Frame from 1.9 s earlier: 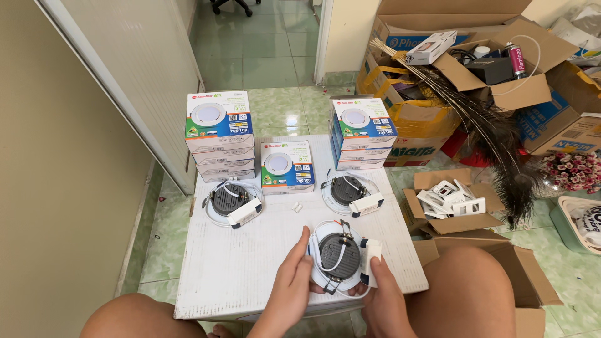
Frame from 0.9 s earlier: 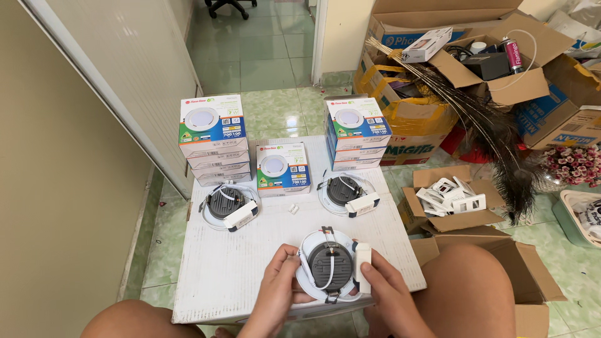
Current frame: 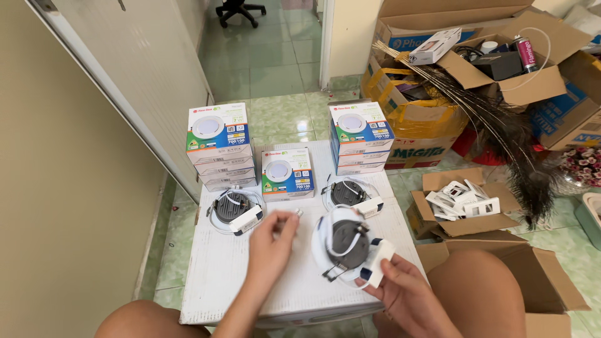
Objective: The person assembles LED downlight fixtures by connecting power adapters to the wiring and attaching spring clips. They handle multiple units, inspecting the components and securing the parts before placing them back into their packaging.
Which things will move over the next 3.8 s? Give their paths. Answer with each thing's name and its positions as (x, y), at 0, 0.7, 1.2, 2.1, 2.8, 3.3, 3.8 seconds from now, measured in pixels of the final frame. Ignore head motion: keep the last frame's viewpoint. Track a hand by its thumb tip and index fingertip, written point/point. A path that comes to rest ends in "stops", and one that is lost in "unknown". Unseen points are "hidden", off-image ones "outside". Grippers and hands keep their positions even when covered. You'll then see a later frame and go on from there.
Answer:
LED downlight with white driver: (345, 245) (361, 232) (363, 230) (400, 219) (345, 246) (316, 259) (345, 232)
downlight packaging box: (361, 127) (361, 127) (361, 127) (343, 178) (288, 308) (288, 318) (299, 293)
left hand: (295, 219)/(298, 223) (310, 182)/(269, 174) (309, 166)/(287, 159) (332, 195)/(309, 151) (315, 263)/(323, 271) (325, 280)/(335, 254) (298, 237)/(309, 237)
right hand: (382, 264)/(370, 254) (396, 257)/(385, 250) (397, 259)/(386, 249) (426, 259)/(424, 256) (375, 280)/(354, 259) (351, 290)/(325, 269) (367, 265)/(369, 246)

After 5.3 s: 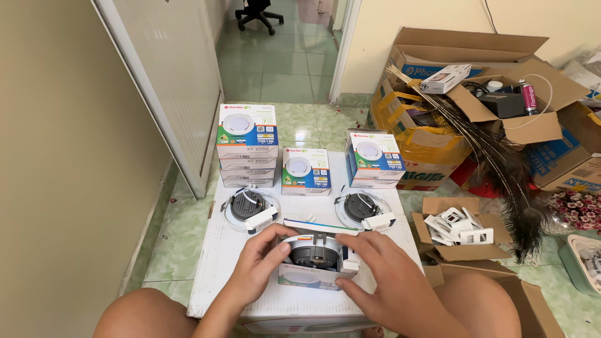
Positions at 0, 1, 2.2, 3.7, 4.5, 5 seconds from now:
LED downlight with white driver: (314, 253) (254, 221) (315, 187) stops
downlight packaging box: (315, 266) (263, 240) (331, 198) stops
small white wire connector: (312, 219) (312, 219) (358, 172) (344, 185) stops
left hand: (288, 243)/(298, 240) (253, 236)/(227, 209) (346, 170)/(345, 155) (339, 187)/(341, 176) stops
right hand: (340, 280)/(338, 239) (350, 245)/(342, 235) (358, 185)/(363, 167) (353, 194)/(347, 193) (352, 196)/(347, 198) (350, 198)/(345, 194)

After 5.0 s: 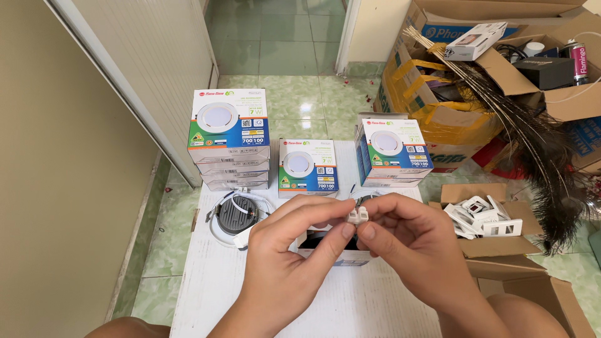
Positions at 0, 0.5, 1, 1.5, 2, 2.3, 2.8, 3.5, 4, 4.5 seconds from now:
small white wire connector: (358, 216) (358, 218) (355, 212) (354, 212) (354, 215) (349, 218) (355, 218) (356, 218) (353, 219) (369, 266)
left hand: (349, 225)/(352, 206) (353, 227)/(353, 206) (347, 224)/(351, 205) (349, 224)/(351, 204) (351, 228)/(346, 207) (358, 233)/(351, 201) (350, 230)/(347, 206) (354, 233)/(349, 218) (353, 230)/(344, 210) (320, 239)/(320, 211)
right hand: (365, 229)/(357, 220) (367, 229)/(358, 217) (359, 232)/(357, 199) (356, 232)/(359, 204) (354, 233)/(360, 206) (354, 235)/(358, 208) (350, 233)/(361, 206) (350, 233)/(360, 207) (352, 234)/(361, 209) (373, 279)/(358, 262)

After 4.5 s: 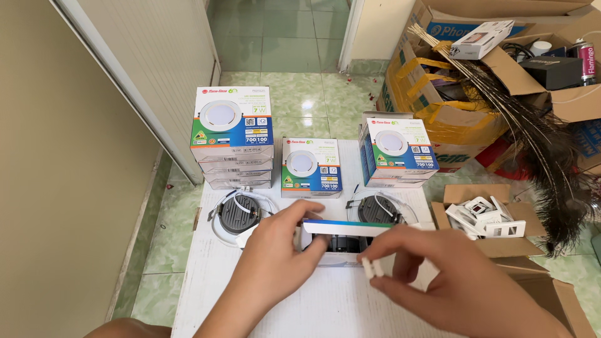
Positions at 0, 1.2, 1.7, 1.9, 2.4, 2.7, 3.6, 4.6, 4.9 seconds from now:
downlight packaging box: (344, 247) (339, 249) (344, 246) (342, 247) (343, 245) (343, 248) (322, 164) (311, 155) (311, 155)
left hand: (323, 240)/(323, 212) (313, 244)/(326, 225) (324, 252)/(336, 240) (320, 267)/(335, 242) (313, 256)/(335, 238) (312, 259)/(330, 244) (234, 229)/(236, 214) (263, 240)/(265, 227) (292, 246)/(295, 236)
right hand: (377, 281)/(362, 264) (385, 248)/(379, 208) (372, 255)/(371, 251) (371, 261)/(369, 255) (373, 254)/(365, 239) (373, 257)/(354, 245) (340, 166)/(346, 166) (397, 181)/(401, 168) (368, 236)/(412, 202)

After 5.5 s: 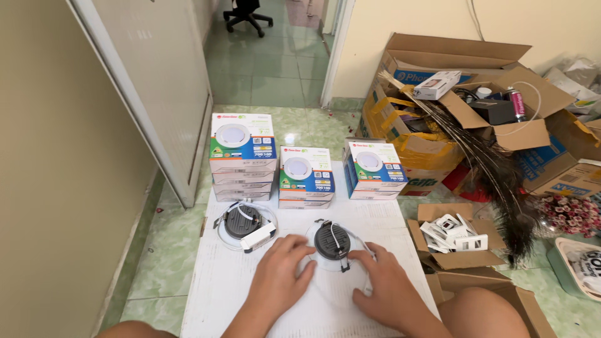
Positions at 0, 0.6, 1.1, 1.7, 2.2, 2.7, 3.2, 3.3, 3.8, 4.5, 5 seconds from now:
LED downlight with white driver: (332, 242) (329, 249) (325, 264) (330, 223) (362, 173) (356, 186) (364, 196) (367, 194) (358, 184) (347, 181) (342, 181)
left hand: (313, 264)/(314, 253) (319, 253)/(329, 233) (301, 257)/(312, 243) (306, 224)/(304, 201) (336, 185)/(327, 158) (321, 197)/(319, 173) (323, 203)/(330, 187) (330, 202)/(334, 186) (324, 196)/(316, 167) (326, 201)/(304, 176) (325, 199)/(302, 185)
right hand: (358, 292)/(348, 258) (347, 285)/(359, 251) (350, 272)/(348, 268) (359, 212)/(350, 210) (395, 186)/(393, 168) (388, 206)/(395, 183) (391, 206)/(399, 190) (390, 208)/(399, 181) (391, 201)/(389, 174) (383, 188)/(367, 184) (379, 186)/(369, 199)

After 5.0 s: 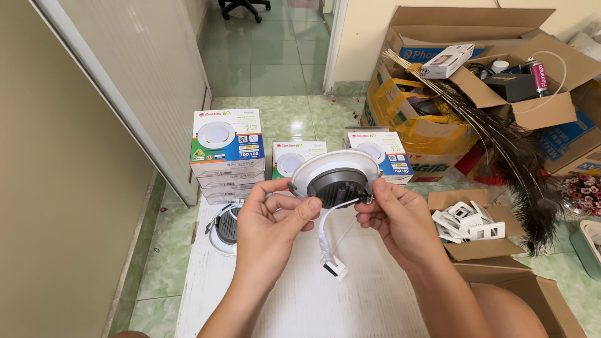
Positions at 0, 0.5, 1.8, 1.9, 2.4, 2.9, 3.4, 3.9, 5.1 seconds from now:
LED downlight with white driver: (336, 178) (344, 190) (355, 186) (345, 183) (322, 182) (291, 193) (331, 193) (335, 185) (338, 178)
left hand: (315, 202)/(290, 186) (309, 209)/(294, 170) (311, 209)/(290, 166) (304, 204)/(269, 159) (294, 203)/(267, 161) (307, 211)/(310, 202) (314, 209)/(290, 174) (305, 202)/(291, 170) (307, 202)/(296, 173)
right hand: (379, 182)/(368, 196) (372, 207)/(375, 176) (363, 198)/(371, 162) (367, 197)/(375, 153) (365, 198)/(365, 167) (294, 220)/(296, 194) (374, 208)/(374, 180) (365, 207)/(365, 166) (368, 205)/(372, 179)

